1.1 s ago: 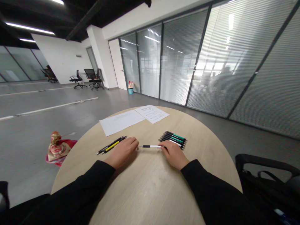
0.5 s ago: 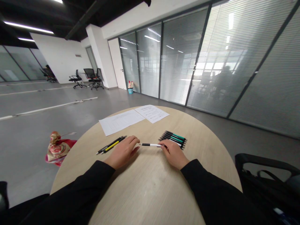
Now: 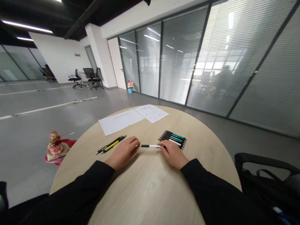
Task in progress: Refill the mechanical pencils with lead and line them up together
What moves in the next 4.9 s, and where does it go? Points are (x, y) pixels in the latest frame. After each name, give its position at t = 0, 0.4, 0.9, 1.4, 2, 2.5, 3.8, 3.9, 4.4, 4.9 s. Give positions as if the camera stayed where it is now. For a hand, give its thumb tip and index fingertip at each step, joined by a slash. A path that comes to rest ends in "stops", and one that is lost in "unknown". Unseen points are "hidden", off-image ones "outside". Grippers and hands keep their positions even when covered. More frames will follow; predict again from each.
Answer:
left hand: (139, 147)/(140, 149) (139, 147)/(141, 142) (137, 148)/(140, 149) (138, 147)/(137, 150) (136, 139)/(129, 149) (138, 140)/(132, 152) (142, 146)/(139, 147) (142, 147)/(139, 147) (140, 141)/(135, 152) (142, 148)/(140, 146)

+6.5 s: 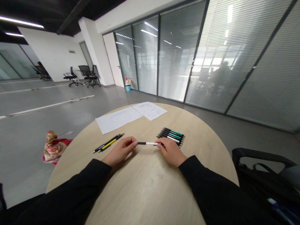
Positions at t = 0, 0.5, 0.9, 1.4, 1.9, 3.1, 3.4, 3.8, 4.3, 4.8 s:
white mechanical pencil with black grip: (148, 143) (147, 143) (147, 145) (141, 148) (141, 153) stops
left hand: (139, 143)/(136, 148) (139, 144)/(137, 145) (138, 145)/(136, 145) (134, 139)/(134, 138) (140, 143)/(142, 143) (141, 144)/(142, 147) (141, 144)/(142, 148) stops
right hand: (158, 145)/(155, 145) (158, 145)/(155, 147) (157, 144)/(157, 152) (149, 162)/(141, 159) (143, 175)/(142, 173) (143, 175)/(144, 175) (143, 176)/(142, 173) (143, 174)/(143, 174) (143, 175)/(143, 174) (144, 172)/(144, 172)

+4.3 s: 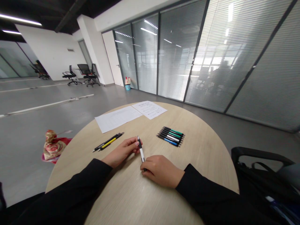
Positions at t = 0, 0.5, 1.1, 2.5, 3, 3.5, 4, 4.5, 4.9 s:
white mechanical pencil with black grip: (142, 153) (141, 151) (144, 146) (165, 143) stops
left hand: (141, 144)/(141, 147) (140, 142)/(139, 147) (138, 139)/(135, 144) (140, 141)/(138, 145) (141, 141)/(138, 146) (140, 142)/(138, 145) (141, 142)/(138, 146) (140, 142)/(138, 146) (129, 138)/(129, 137)
right hand: (143, 173)/(143, 173) (144, 171)/(143, 171) (152, 155)/(149, 150) (175, 144)/(175, 146) (174, 144)/(174, 146) (175, 143)/(175, 146) (175, 143)/(175, 146) (172, 143)/(173, 144) (164, 145)/(166, 147)

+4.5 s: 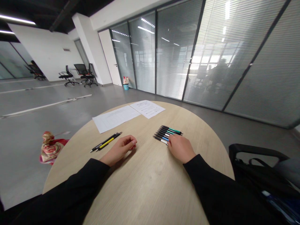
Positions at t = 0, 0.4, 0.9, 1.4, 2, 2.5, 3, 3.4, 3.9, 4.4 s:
yellow mechanical pencil with black grip: (108, 142) (108, 142) hidden hidden (134, 142) (140, 151) (147, 149) (150, 151) (148, 151) (149, 146)
left hand: (137, 142)/(136, 146) (127, 138)/(126, 137) (121, 139)/(121, 140) (120, 139)/(119, 139) (134, 146)/(138, 144) (135, 146)/(138, 142) (137, 147)/(139, 146) (143, 151)/(142, 153) (145, 150)/(142, 153) (140, 146)/(138, 148)
right hand: (169, 141)/(171, 142) (162, 144)/(164, 146) (157, 152)/(159, 154) (157, 153)/(158, 154) (156, 153)/(158, 155) (156, 154)/(157, 154) (153, 156)/(157, 156) (153, 156)/(156, 155) (153, 152)/(154, 152) (157, 145)/(156, 146)

